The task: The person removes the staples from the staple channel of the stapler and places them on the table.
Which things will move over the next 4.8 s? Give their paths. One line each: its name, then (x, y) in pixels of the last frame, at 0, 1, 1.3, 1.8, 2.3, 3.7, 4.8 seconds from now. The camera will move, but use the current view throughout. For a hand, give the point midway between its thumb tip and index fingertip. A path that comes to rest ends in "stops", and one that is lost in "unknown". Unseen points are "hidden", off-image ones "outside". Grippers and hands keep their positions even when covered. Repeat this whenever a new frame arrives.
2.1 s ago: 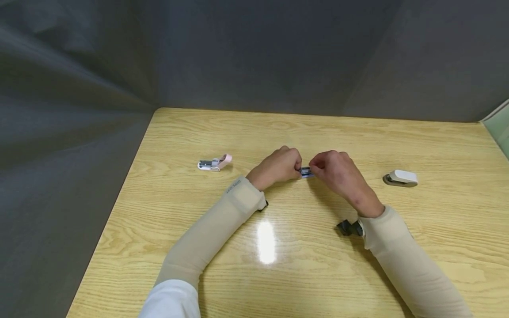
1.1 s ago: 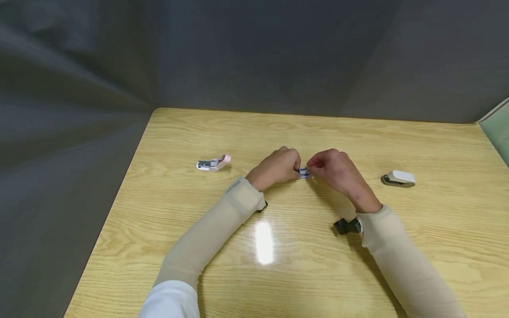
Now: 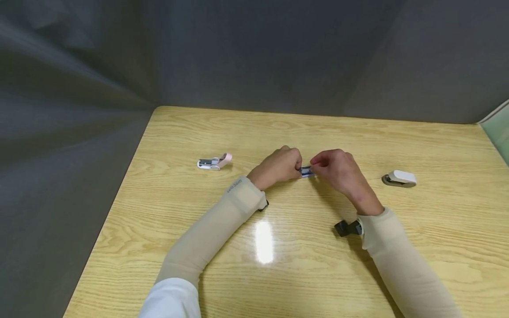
silver staple strip: hidden hidden hidden (306, 170) (305, 169) (312, 184) (313, 191)
right hand: (318, 166) (316, 168) (317, 166) (316, 167) (314, 168) (322, 184) (324, 193)

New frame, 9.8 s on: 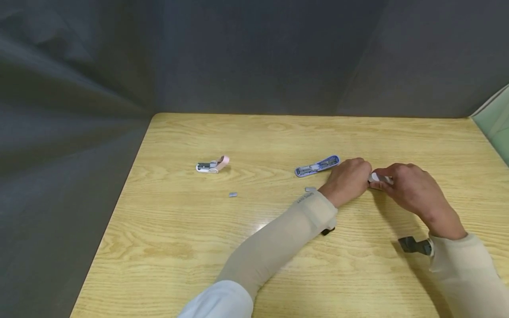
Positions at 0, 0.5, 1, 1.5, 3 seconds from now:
right hand: (378, 183) (383, 179) (395, 178) (406, 180) (390, 178)

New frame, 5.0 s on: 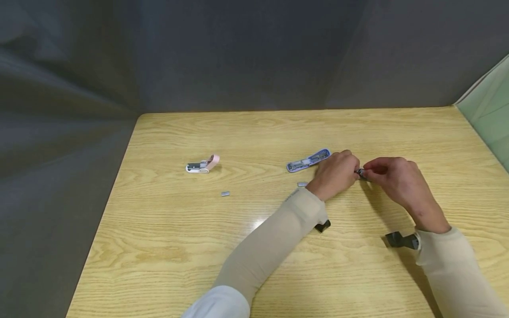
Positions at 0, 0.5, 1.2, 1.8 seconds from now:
silver staple strip: (362, 171) (362, 171) (369, 173) (367, 186)
right hand: (371, 171) (371, 171) (378, 176) (373, 188)

